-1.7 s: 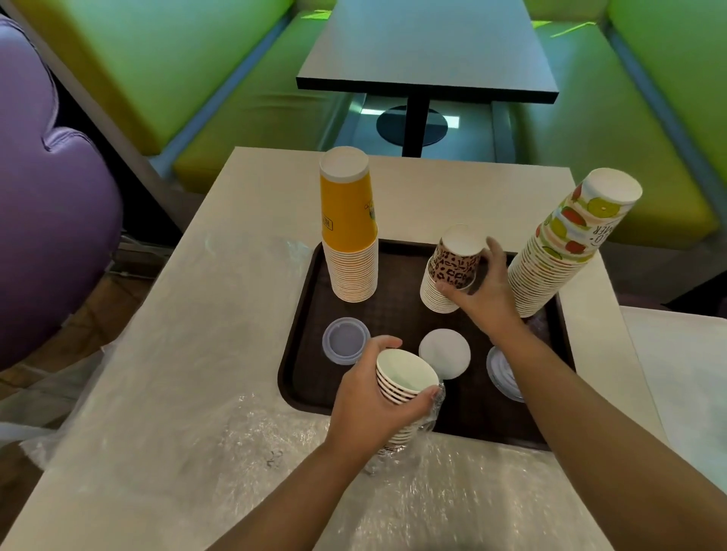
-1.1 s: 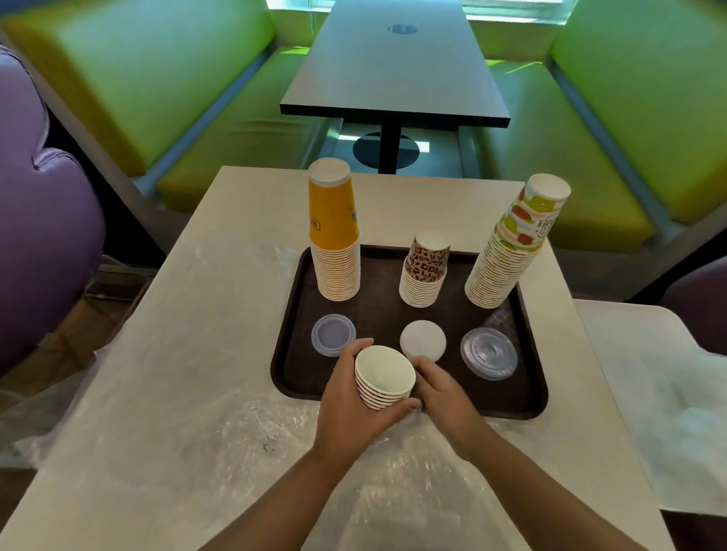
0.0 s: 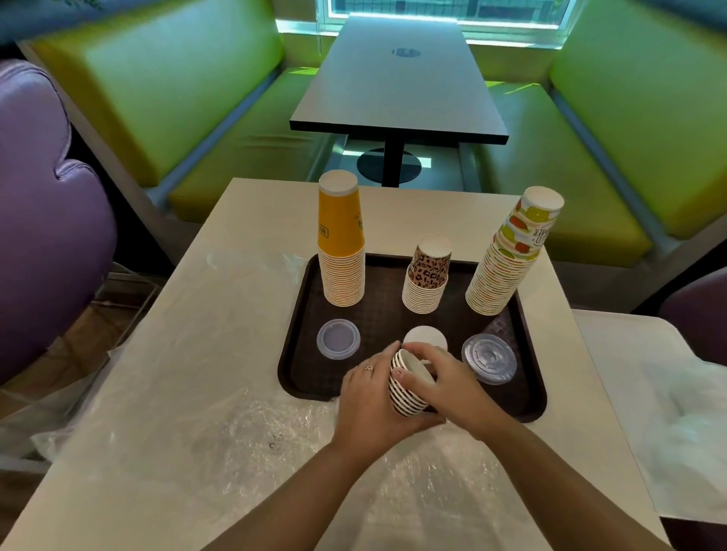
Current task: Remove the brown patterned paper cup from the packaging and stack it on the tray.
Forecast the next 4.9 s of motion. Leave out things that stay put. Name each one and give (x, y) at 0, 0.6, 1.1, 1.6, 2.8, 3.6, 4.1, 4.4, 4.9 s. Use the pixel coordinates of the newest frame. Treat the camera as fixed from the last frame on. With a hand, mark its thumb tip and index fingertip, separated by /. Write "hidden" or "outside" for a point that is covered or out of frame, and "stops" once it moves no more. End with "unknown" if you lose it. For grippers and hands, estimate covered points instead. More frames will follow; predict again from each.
bunch of brown patterned paper cups: (409, 384) (411, 377) (398, 370) (395, 365) (398, 367) (397, 373) (389, 373) (391, 371) (392, 362)
few nested brown patterned cups: hidden (423, 357) (415, 347) (443, 240) hidden hidden hidden hidden hidden
few nested brown patterned cups: hidden hidden hidden hidden hidden (413, 352) (449, 219) (445, 243) (434, 254)
clear plastic cup sleeve: (394, 432) (400, 420) (406, 410) (405, 398) (408, 402) (398, 410) (396, 398) (399, 395) (396, 391)
left hand: (444, 412)/(399, 338) (444, 392)/(410, 343) (432, 380)/(401, 341) (427, 374)/(392, 333) (432, 383)/(395, 331) (427, 373)/(399, 339) (424, 346)/(395, 316) (426, 345)/(397, 316) (424, 343)/(392, 312)
right hand: (393, 367)/(398, 340) (408, 350)/(412, 325) (433, 361)/(395, 318) (421, 259)/(455, 227) (385, 362)/(381, 326) (429, 367)/(382, 327) (430, 252)/(463, 208) (420, 261)/(456, 232) (422, 276)/(456, 249)

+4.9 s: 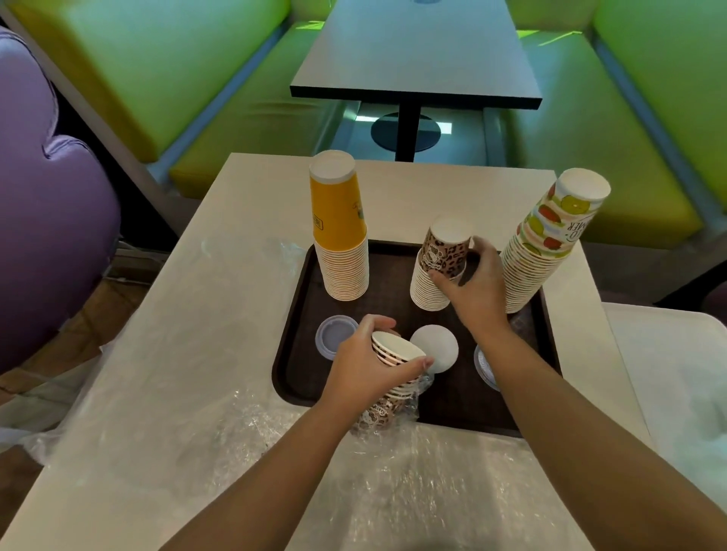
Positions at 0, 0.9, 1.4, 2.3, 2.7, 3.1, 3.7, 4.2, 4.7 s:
bunch of brown patterned paper cups: (392, 375) (406, 369) (392, 387) (399, 352) (399, 354) (409, 346) (389, 361) (398, 362) (400, 358)
few nested brown patterned cups: hidden hidden (431, 346) (450, 244) hidden hidden hidden hidden hidden
few nested brown patterned cups: hidden hidden hidden hidden hidden hidden (411, 321) (462, 213) (452, 237)
clear plastic cup sleeve: (395, 409) (418, 419) (410, 417) (403, 392) (400, 398) (410, 402) (406, 403) (412, 401) (407, 397)
left hand: (429, 357)/(395, 316) (441, 384)/(407, 330) (435, 378)/(407, 333) (436, 346)/(392, 304) (438, 355)/(393, 312) (438, 363)/(403, 310) (426, 352)/(397, 317) (432, 353)/(397, 308) (435, 357)/(393, 306)
right hand: (432, 272)/(472, 240) (400, 352)/(406, 321) (447, 377)/(408, 318) (426, 263)/(463, 233) (422, 286)/(446, 246) (393, 346)/(398, 303) (430, 354)/(383, 306) (434, 238)/(476, 185) (429, 258)/(466, 225)

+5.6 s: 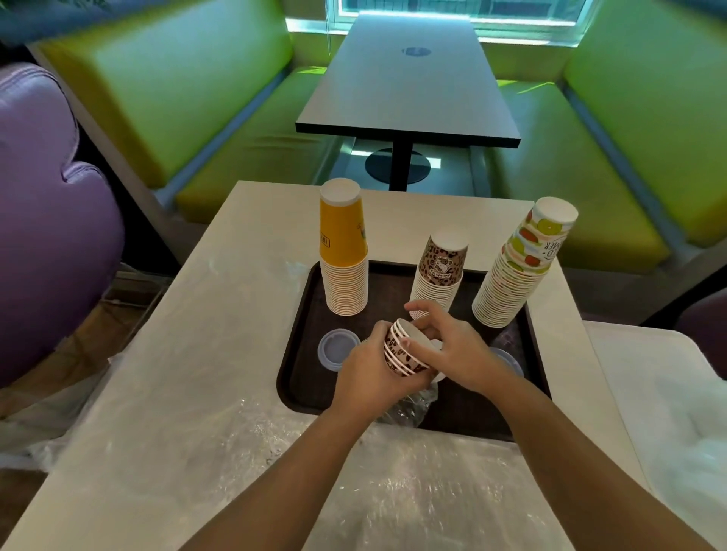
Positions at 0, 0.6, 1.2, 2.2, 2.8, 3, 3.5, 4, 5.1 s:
bunch of brown patterned paper cups: (404, 354) (401, 361) (392, 355) (395, 342) (405, 329) (435, 246) (450, 239) hidden hidden
few nested brown patterned cups: (412, 343) (418, 343) (444, 221) hidden hidden hidden hidden hidden hidden
clear plastic cup sleeve: (409, 407) (404, 407) (395, 403) (395, 406) (402, 400) (390, 393) (389, 392) (394, 391) (415, 391)
left hand: (435, 366)/(403, 327) (429, 371)/(404, 333) (423, 346)/(381, 297) (416, 356)/(382, 296) (422, 361)/(399, 316) (403, 345)/(387, 302) (397, 331)/(397, 315) (402, 330)/(402, 314) (336, 375)/(339, 377)
right hand: (398, 337)/(401, 302) (419, 372)/(385, 314) (425, 256)/(460, 207) (372, 346)/(378, 295) (434, 339)/(389, 298) (421, 277)/(442, 217) (430, 255)/(466, 229) (415, 319)/(443, 269) (474, 387)/(475, 364)

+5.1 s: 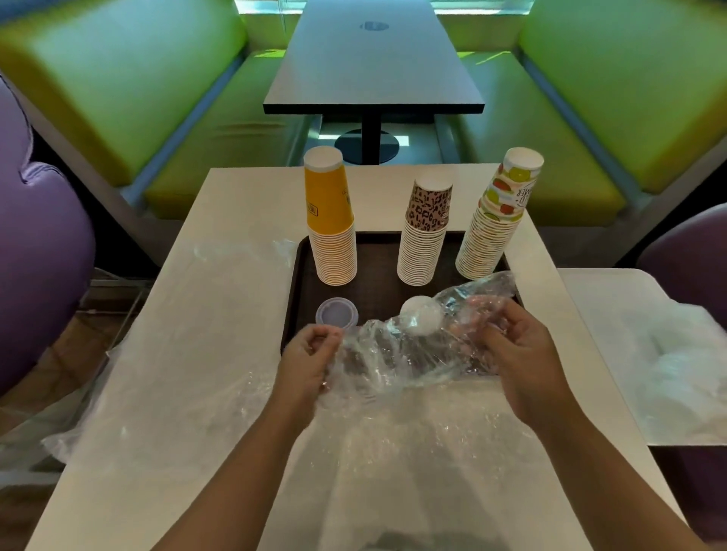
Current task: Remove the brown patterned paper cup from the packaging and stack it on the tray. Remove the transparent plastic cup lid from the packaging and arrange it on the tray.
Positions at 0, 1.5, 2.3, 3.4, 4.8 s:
stack of brown patterned paper cups: (425, 229) (425, 229) (425, 229) (431, 223) (469, 243)
clear plastic cup sleeve: (411, 347) (389, 423) (421, 430) stops
stack of fruit patterned paper cups: (498, 214) (498, 214) (498, 214) (497, 209) (480, 182)
left hand: (340, 331)/(343, 332) (346, 421)/(339, 389) (317, 418)/(304, 385) (451, 228)/(418, 193) (435, 199)/(433, 200)
right hand: (467, 320)/(466, 299) (418, 413)/(418, 385) (536, 418)/(550, 383) (482, 242)/(505, 214) (442, 273)/(481, 237)

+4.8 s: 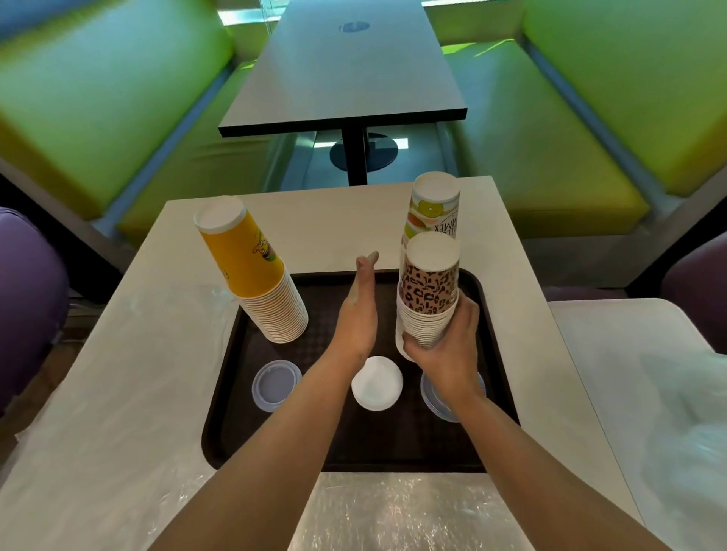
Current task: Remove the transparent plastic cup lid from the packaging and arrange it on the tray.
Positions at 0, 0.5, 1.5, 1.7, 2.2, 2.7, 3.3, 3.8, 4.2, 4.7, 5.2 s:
stack of brown patterned paper cups: (427, 298) (441, 296) (439, 285) (449, 276) (448, 269) stops
stack of fruit patterned paper cups: (429, 227) (428, 233) (362, 265) (351, 266) (350, 267) (351, 267) (353, 273) stops
small transparent plastic lid: (276, 385) (276, 385) (276, 385) (276, 385) (276, 385) (276, 385) (276, 385) (278, 384) (356, 383) (448, 386) (447, 389)
large transparent plastic lid: (450, 392) (450, 392) (450, 392) (450, 392) (450, 392) (450, 392) (450, 392) (437, 381) (460, 361) (502, 357) (440, 362)
left hand: (364, 258)/(379, 246) (377, 218)/(410, 217) (384, 283)/(351, 244) (375, 282)/(339, 244) (374, 285)/(337, 248) (376, 291)/(329, 253) (338, 386)/(308, 334) (298, 397)/(280, 354) (370, 405)/(350, 343) (458, 411)/(447, 339) (407, 343)/(410, 340)
right hand: (398, 334)/(446, 286) (419, 340)/(454, 271) (422, 323)/(446, 273) (428, 314)/(456, 268) (426, 306)/(456, 260) (425, 311)/(470, 257) (413, 408)/(429, 342) (414, 401)/(431, 347) (434, 379)/(460, 323) (473, 373)/(506, 312) (419, 388)/(432, 319)

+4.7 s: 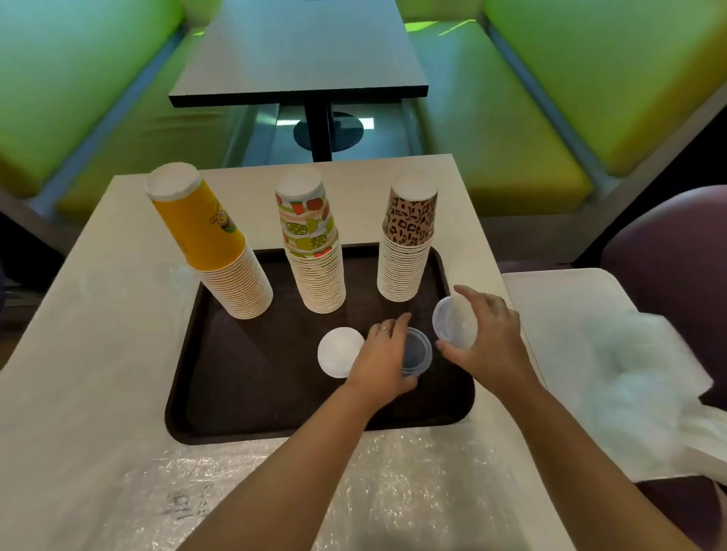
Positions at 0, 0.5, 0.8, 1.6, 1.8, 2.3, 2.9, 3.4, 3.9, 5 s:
large transparent plastic lid: (457, 322) (401, 328) (325, 342) (253, 376) (250, 377) (244, 373) stops
translucent plastic bag of lids: (630, 409) (630, 409) (630, 409) (630, 409) (630, 409) (630, 409) (630, 409) (630, 409) (630, 409) (426, 383)
left hand: (418, 373)/(408, 308) (370, 311)/(373, 309) (305, 335)/(303, 326) (222, 373)/(213, 361) (227, 369)/(215, 348) (316, 351)/(320, 326) (574, 377)/(556, 330) (665, 410)/(618, 362) (643, 400)/(587, 369) (461, 449)/(371, 374)
right hand: (431, 337)/(460, 279) (381, 352)/(393, 288) (302, 366)/(316, 299) (250, 394)/(258, 346) (254, 391)/(264, 347) (340, 376)/(348, 343) (575, 397)/(603, 361) (617, 437)/(674, 391) (622, 445)/(650, 405) (473, 416)/(468, 406)

